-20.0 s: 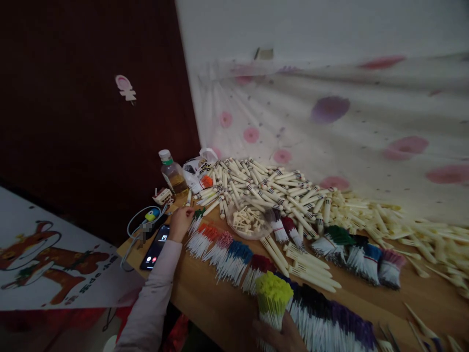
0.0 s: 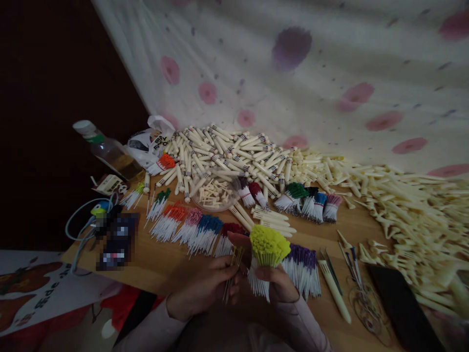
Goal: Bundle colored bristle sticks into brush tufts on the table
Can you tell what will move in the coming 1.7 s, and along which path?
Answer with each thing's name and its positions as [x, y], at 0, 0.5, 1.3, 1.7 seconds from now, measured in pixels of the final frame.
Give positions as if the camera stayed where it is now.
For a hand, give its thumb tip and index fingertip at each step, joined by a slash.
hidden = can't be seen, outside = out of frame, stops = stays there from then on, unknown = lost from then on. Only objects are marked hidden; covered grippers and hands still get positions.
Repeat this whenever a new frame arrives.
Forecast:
small bunch of yellow-tipped sticks: [232, 275] [230, 272] [217, 264] [207, 255]
left hand: [243, 265]/[240, 271] [239, 267]/[241, 266] [228, 268]/[232, 251] [218, 254]/[220, 238]
right hand: [255, 274]/[238, 239] [254, 271]/[232, 239] [264, 275]/[245, 242] [265, 277]/[246, 251]

